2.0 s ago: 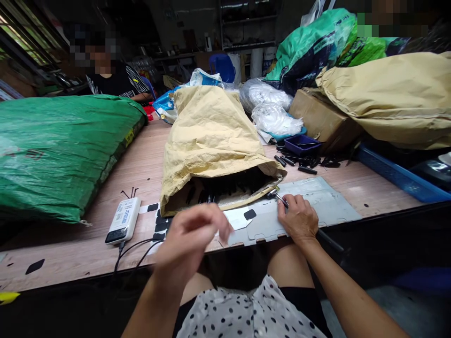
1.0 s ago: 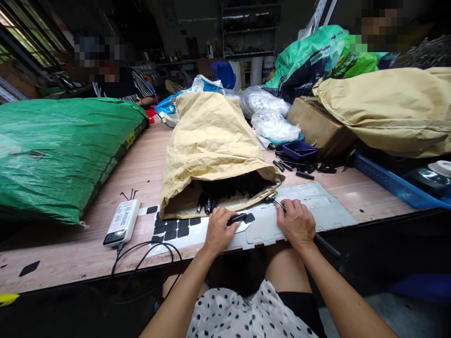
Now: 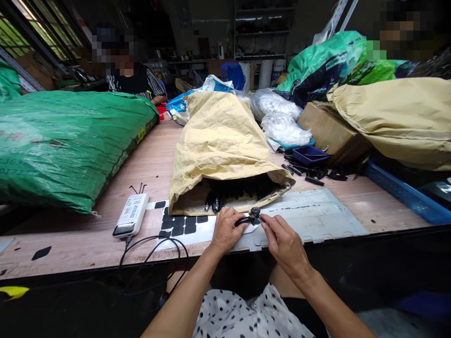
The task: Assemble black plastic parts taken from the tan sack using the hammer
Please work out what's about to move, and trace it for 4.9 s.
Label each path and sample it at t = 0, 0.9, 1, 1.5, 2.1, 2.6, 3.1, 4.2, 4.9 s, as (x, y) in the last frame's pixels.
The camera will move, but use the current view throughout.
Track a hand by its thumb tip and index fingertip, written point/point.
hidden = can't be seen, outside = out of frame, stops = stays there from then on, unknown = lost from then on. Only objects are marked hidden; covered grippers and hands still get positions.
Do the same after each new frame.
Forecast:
small hammer with black grip: (262, 221) (289, 211) (290, 210) (290, 211) (290, 210) (290, 211) (291, 211) (290, 211) (266, 221)
black plastic part: (244, 221) (245, 220) (244, 220) (265, 266) hidden hidden hidden hidden hidden
black plastic part: hidden hidden hidden hidden hidden hidden (206, 196) (247, 217) (245, 218)
left hand: (246, 224)/(248, 217) (245, 223)/(247, 218) (245, 223)/(247, 218) (263, 268)/(267, 263) (257, 289)/(262, 281) (208, 198)/(205, 203) (207, 203)/(202, 205) (247, 221)/(247, 216) (246, 222)/(247, 217)
right hand: (265, 225)/(259, 215) (291, 211)/(289, 207) (290, 211)/(289, 207) (290, 212)/(291, 208) (290, 211)/(291, 208) (290, 211)/(291, 208) (290, 211)/(291, 208) (291, 211)/(290, 209) (271, 224)/(263, 212)

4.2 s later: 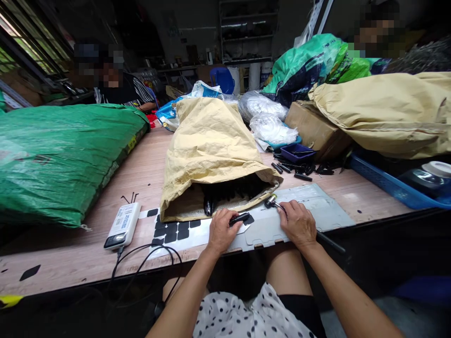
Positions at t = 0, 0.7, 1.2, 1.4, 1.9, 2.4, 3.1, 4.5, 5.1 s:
small hammer with black grip: (281, 208) (256, 221) (257, 216) (271, 206) (274, 207) (275, 206) (275, 207) (276, 205) (258, 216)
black plastic part: (239, 218) (237, 219) (238, 220) (238, 218) (239, 218) (251, 239) hidden hidden hidden
left hand: (239, 222)/(239, 217) (239, 223)/(240, 218) (239, 223)/(240, 218) (240, 221)/(241, 217) (238, 217)/(240, 218) (250, 244)/(252, 241) (250, 269)/(250, 269) (242, 220)/(241, 215) (241, 220)/(242, 214)
right hand: (281, 209)/(281, 206) (261, 223)/(253, 212) (259, 220)/(252, 209) (272, 209)/(268, 201) (273, 208)/(271, 202) (275, 207)/(275, 204) (275, 207)/(275, 205) (276, 210)/(270, 200) (261, 221)/(253, 210)

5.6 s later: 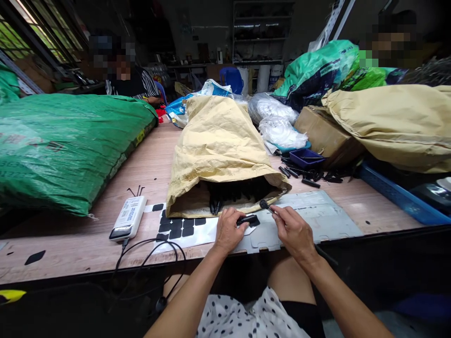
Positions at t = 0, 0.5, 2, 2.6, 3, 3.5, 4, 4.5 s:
small hammer with black grip: (274, 212) (281, 209) (282, 208) (282, 209) (283, 209) (282, 210) (272, 217) (259, 220)
black plastic part: hidden hidden hidden (210, 209) (220, 213) (244, 218) stops
left hand: (247, 223)/(247, 218) (243, 223)/(245, 219) (245, 249)/(246, 249) (207, 213)/(212, 209) (222, 217)/(222, 212) (246, 221)/(246, 217) stops
right hand: (277, 215)/(271, 206) (282, 210)/(279, 205) (283, 210)/(280, 207) (282, 210)/(281, 207) (282, 210)/(281, 207) (283, 210)/(281, 207) (273, 218)/(267, 210) (262, 225)/(255, 214)

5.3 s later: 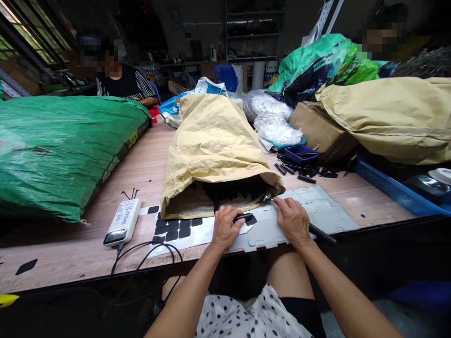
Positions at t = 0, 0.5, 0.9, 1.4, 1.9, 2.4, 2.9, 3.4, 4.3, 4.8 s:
small hammer with black grip: (277, 205) (279, 205) (278, 204) (278, 204) (278, 204) (279, 204) (284, 206) (264, 219) (279, 204) (279, 203)
black plastic part: (242, 217) (246, 220) (252, 280) hidden hidden hidden hidden hidden hidden hidden
black plastic part: hidden hidden hidden hidden (215, 203) (244, 218) stops
left hand: (243, 219)/(245, 215) (245, 217)/(247, 217) (250, 279)/(252, 279) (249, 254)/(249, 260) (221, 208)/(219, 205) (243, 221)/(244, 217) (242, 220)/(243, 216) (244, 221)/(243, 216) (243, 221)/(243, 218) (242, 215)/(244, 218)
right hand: (278, 206)/(275, 199) (278, 205)/(276, 199) (278, 206)/(276, 200) (278, 206)/(276, 200) (277, 205)/(276, 200) (277, 205)/(276, 200) (280, 206)/(275, 197) (268, 223)/(260, 212) (282, 206)/(276, 198) (281, 206)/(277, 199)

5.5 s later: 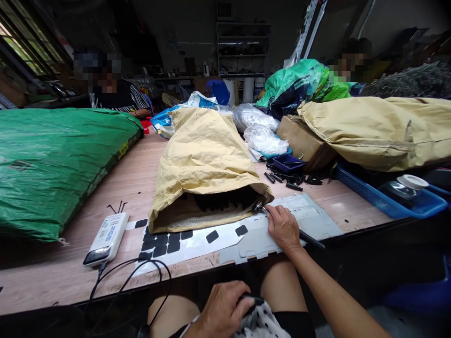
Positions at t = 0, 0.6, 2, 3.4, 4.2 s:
small hammer with black grip: (268, 213) (267, 214) (291, 212) (291, 212) (291, 217)
tan sack of black parts: (204, 168) (204, 168) (207, 153) (206, 160) (208, 162)
left hand: (250, 295)/(252, 297) (241, 251)/(244, 246) (185, 167)/(189, 161) unknown
right hand: (271, 215)/(267, 208) (272, 218)/(266, 211) (239, 159)/(238, 162) (245, 177)/(239, 169) (294, 218)/(293, 211)

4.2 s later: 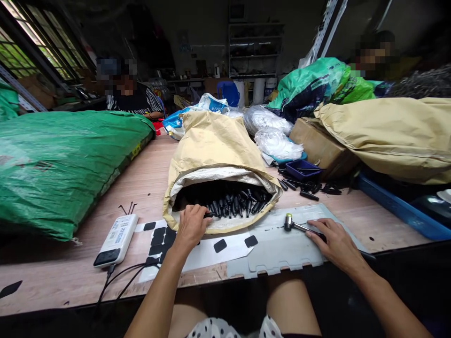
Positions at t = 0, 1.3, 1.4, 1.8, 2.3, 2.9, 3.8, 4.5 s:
small hammer with black grip: (307, 230) (269, 252) (267, 251) (263, 244) (263, 238) (262, 237) (279, 226) (281, 226)
black plastic part: (206, 215) (241, 239) (241, 236) (244, 239) (242, 230) (242, 229) (243, 227) (249, 310)
left hand: (211, 218)/(211, 215) (244, 243)/(243, 235) (243, 241)/(243, 233) (247, 240)/(246, 236) (244, 232)/(244, 227) (244, 232)/(244, 226) (243, 230)/(243, 226) (248, 320)/(250, 311)
right hand: (309, 231)/(307, 222) (275, 257)/(266, 239) (273, 257)/(264, 238) (271, 251)/(262, 233) (271, 245)/(262, 227) (271, 244)/(259, 226) (285, 227)/(275, 218) (283, 226)/(276, 217)

